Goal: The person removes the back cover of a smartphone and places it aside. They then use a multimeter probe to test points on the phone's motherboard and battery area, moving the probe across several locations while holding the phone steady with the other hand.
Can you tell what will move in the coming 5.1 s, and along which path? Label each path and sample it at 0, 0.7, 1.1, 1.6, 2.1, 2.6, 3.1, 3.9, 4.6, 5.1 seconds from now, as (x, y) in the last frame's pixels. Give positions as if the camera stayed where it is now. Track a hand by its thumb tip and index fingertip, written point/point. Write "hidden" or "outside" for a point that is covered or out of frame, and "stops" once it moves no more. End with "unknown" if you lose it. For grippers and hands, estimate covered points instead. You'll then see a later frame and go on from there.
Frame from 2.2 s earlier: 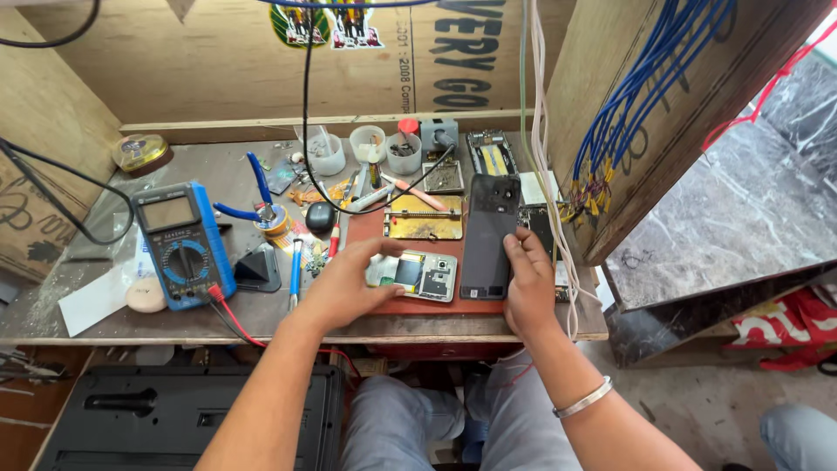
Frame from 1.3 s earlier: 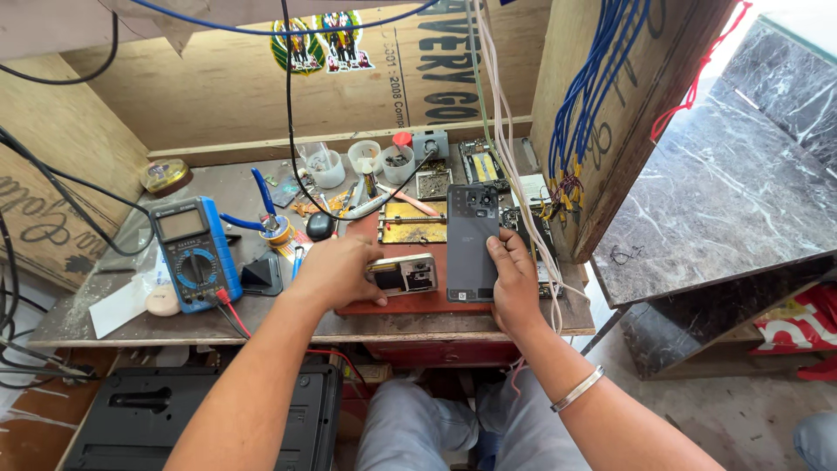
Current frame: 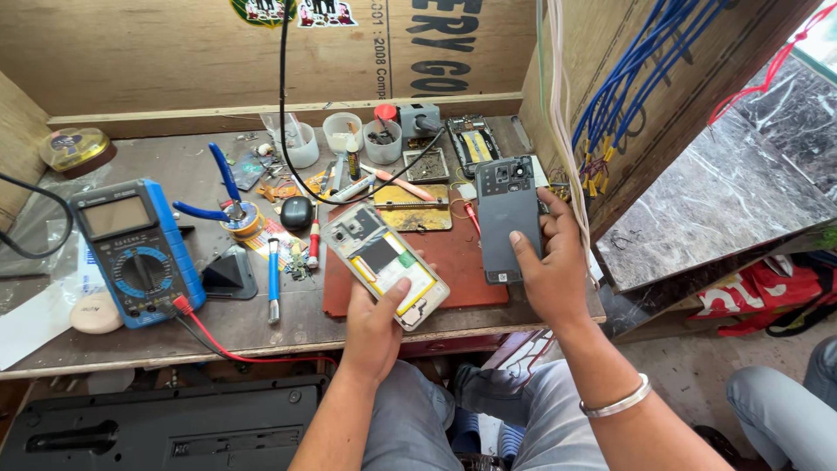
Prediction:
opened silver smartphone: (386, 264) (367, 266) (380, 264) (378, 261) (371, 262) (368, 264) (367, 263) (395, 277) (392, 285) (392, 285)
dark grey phone back cover: (509, 220) (441, 221) (434, 220) (432, 223) (432, 223) (429, 215) (627, 325) (632, 248) (655, 248) (655, 248)
thin red screwdriver: (473, 220) (473, 220) (473, 220) (468, 214) (467, 179) (445, 209) (685, 349) (623, 238) (537, 366) (519, 328)
left hand: (405, 282)/(396, 248) (389, 281)/(384, 248) (392, 272)/(383, 249) (389, 274)/(376, 251) (380, 274)/(371, 253) (377, 277)/(365, 252) (381, 281)/(371, 259) (406, 300)/(411, 285) (454, 327)/(469, 317) (439, 340)/(455, 334)
right hand: (514, 235)/(538, 190) (448, 241)/(445, 211) (451, 229)/(447, 203) (474, 224)/(476, 213) (473, 185)/(462, 163) (424, 251)/(453, 194) (639, 371)/(638, 322) (616, 252)/(615, 239) (534, 364)/(532, 348) (480, 398)/(481, 367)

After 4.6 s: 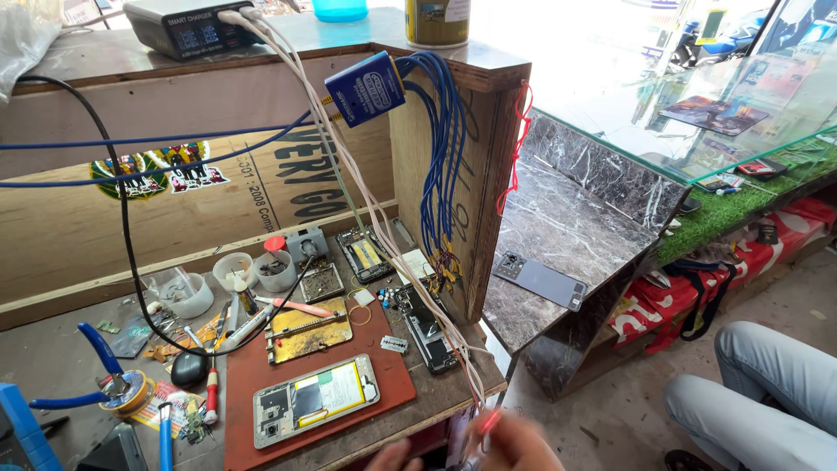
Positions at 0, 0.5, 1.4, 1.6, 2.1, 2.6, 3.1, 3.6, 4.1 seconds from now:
thin red screwdriver: (484, 429) (452, 397) (388, 333) (383, 332) (377, 336) (382, 332) (383, 334) (370, 322) (367, 317)
left hand: (396, 419)/(411, 402) (385, 438)/(402, 425) outside outside (291, 448)/(306, 441) outside (217, 385)/(208, 405) (242, 384)/(226, 409) (237, 382)/(222, 413)
right hand: (479, 428)/(472, 413) outside/(433, 451) (381, 340)/(401, 289) (377, 337)/(399, 293) (372, 339)/(392, 295) (374, 337)/(397, 295) (377, 339)/(394, 300) (368, 328)/(376, 289) (361, 324)/(367, 284)

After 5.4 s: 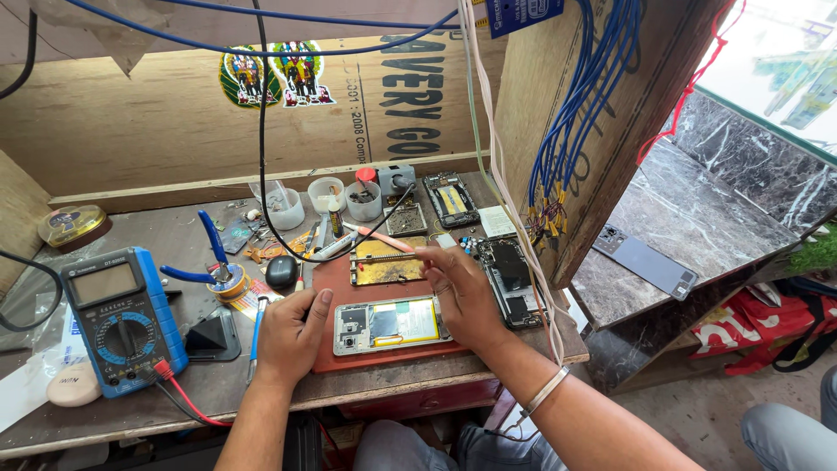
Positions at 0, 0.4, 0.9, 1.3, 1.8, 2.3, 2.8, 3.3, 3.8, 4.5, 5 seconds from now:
thin red screwdriver: (433, 268) (436, 265) (440, 257) (442, 252) (440, 255) (437, 258) (438, 260) (434, 256) (435, 258) (446, 262) (441, 264)
left hand: (328, 293)/(309, 318) (330, 294)/(310, 318) (319, 293)/(314, 319) (305, 300)/(319, 306) (313, 297)/(327, 270) (313, 293)/(319, 270) (311, 295)/(319, 274) (308, 292)/(317, 276) (312, 298)/(320, 291) (310, 299)/(317, 289) (316, 301)/(327, 294)
right hand: (431, 272)/(419, 250) (436, 267)/(431, 239) (435, 268)/(437, 238) (437, 265)/(440, 233) (435, 267)/(439, 234) (434, 269)/(436, 235) (430, 268)/(436, 236) (426, 264)/(432, 230) (424, 267)/(430, 237) (435, 268)/(438, 237) (444, 268)/(441, 238)

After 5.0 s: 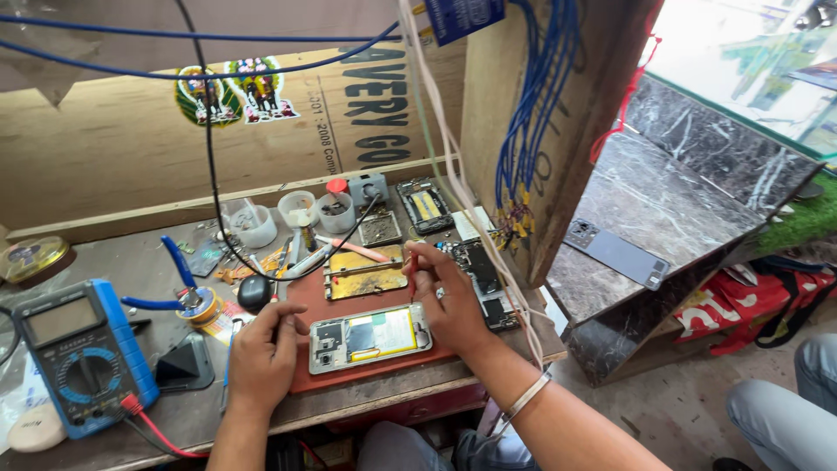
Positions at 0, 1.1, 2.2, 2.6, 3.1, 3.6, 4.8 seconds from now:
thin red screwdriver: (412, 271) (420, 265) (422, 264) (436, 259) (489, 295) (612, 354) (447, 280)
right hand: (416, 275)/(410, 245) (420, 286)/(422, 234) (414, 284)/(409, 259) (421, 277)/(418, 275) (475, 302)/(460, 299) (608, 353)/(590, 361) (435, 288)/(434, 284)

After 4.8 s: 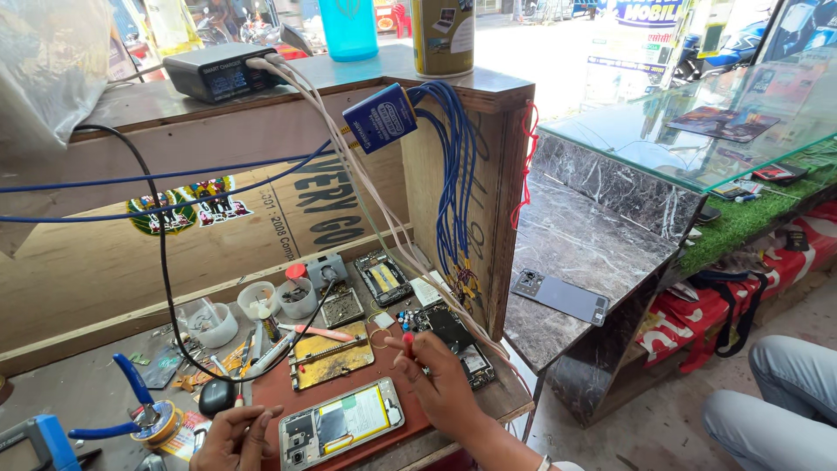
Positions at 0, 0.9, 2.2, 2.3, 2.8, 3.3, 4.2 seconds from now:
thin red screwdriver: (408, 349) (386, 357) (380, 363) (383, 362) (390, 348) (398, 350) (388, 337)
left hand: (265, 409)/(259, 405) (286, 421)/(270, 427) (261, 385)/(255, 376) (253, 384)/(240, 375) (252, 390)/(233, 387) (263, 395)/(228, 384) (287, 395)/(282, 392)
right hand: (398, 360)/(397, 355) (374, 370)/(385, 358) (370, 382)/(381, 369) (372, 381)/(382, 368) (372, 368)/(381, 355) (381, 365)/(377, 341) (385, 357)/(390, 306)

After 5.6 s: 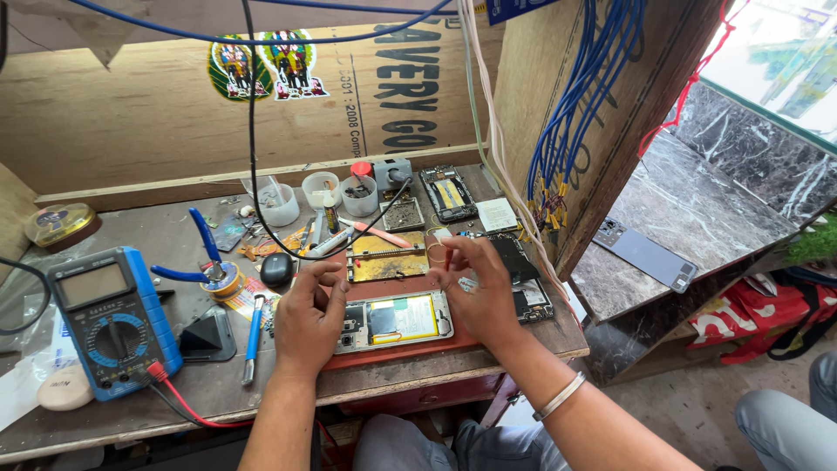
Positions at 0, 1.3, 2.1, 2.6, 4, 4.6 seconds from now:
right hand: (434, 272)/(444, 237) (440, 276)/(446, 241) (438, 281)/(454, 238) (442, 277)/(448, 243) (454, 267)/(468, 222) (440, 276)/(440, 251)

